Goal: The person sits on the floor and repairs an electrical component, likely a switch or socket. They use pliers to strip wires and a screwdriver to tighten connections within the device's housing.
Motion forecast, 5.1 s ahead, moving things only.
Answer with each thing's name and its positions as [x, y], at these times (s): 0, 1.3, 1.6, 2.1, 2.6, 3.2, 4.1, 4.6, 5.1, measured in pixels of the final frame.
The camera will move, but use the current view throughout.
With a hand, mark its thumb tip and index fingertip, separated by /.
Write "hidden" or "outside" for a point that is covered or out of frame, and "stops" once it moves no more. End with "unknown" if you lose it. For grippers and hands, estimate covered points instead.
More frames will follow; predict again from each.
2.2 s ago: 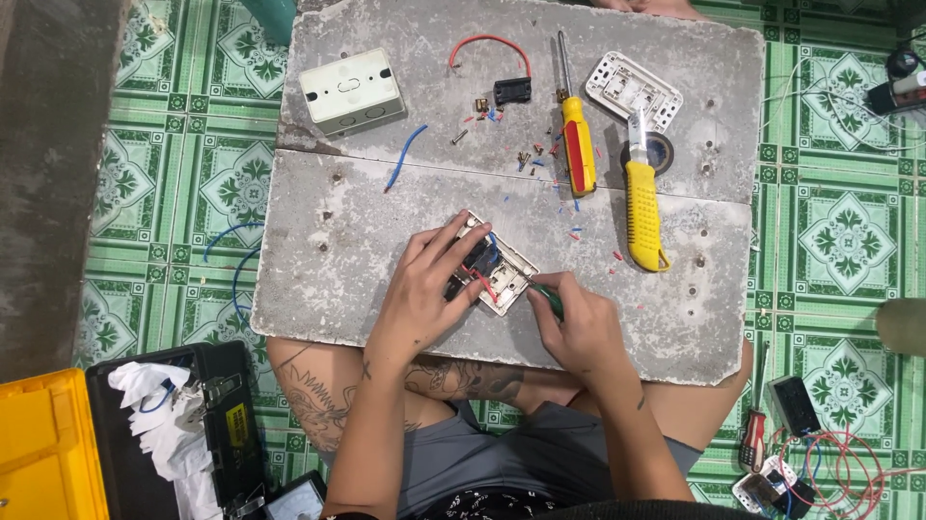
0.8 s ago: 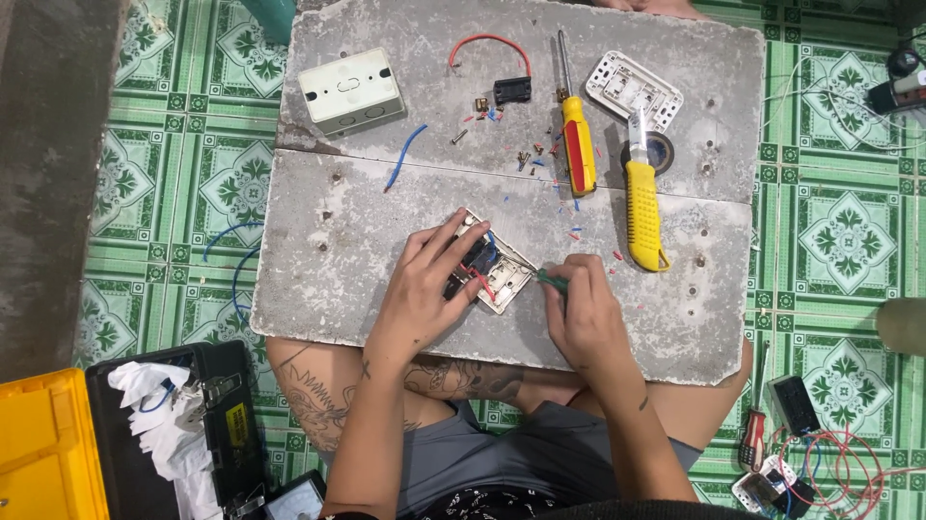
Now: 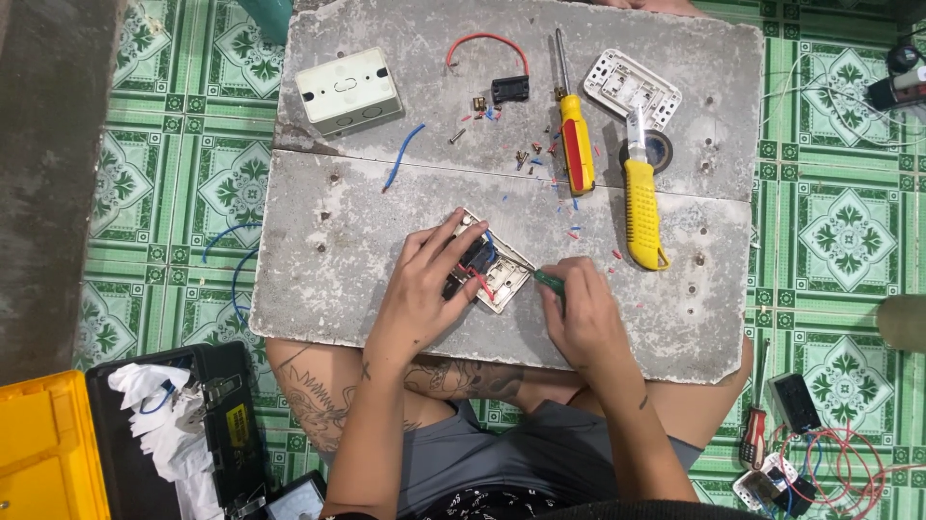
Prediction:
right hand: [540, 282]/[544, 269] [537, 286]/[544, 276] [537, 288]/[541, 274] [539, 297]/[529, 258] [543, 295]/[554, 287] [542, 300]/[551, 290] [541, 296]/[546, 322] [536, 302]/[555, 310] [541, 296]/[558, 308]

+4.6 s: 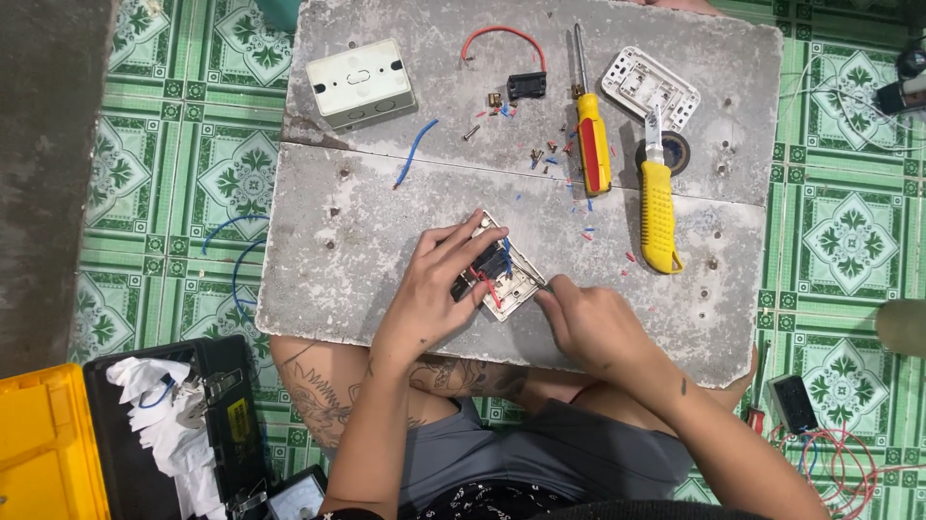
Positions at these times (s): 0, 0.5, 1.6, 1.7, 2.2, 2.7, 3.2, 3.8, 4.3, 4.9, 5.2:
small green-handled screwdriver: [544, 287] [549, 284] [540, 285] [542, 285] [562, 274] [603, 277] [551, 293] [545, 291] stops
left hand: [491, 283]/[507, 226] [492, 282]/[506, 224] [489, 277]/[503, 227] [486, 278]/[503, 227] [483, 279]/[502, 227] [485, 278]/[503, 225] [494, 279]/[488, 240] [500, 275]/[491, 249] stops
right hand: [543, 297]/[562, 305] [549, 292]/[564, 303] [528, 274]/[518, 267] [527, 272]/[521, 267] [538, 263]/[538, 259] [589, 286]/[575, 265] [547, 297]/[545, 282] [541, 292]/[540, 278] [551, 282]/[538, 276] [547, 286]/[538, 280] [544, 287]/[537, 284]

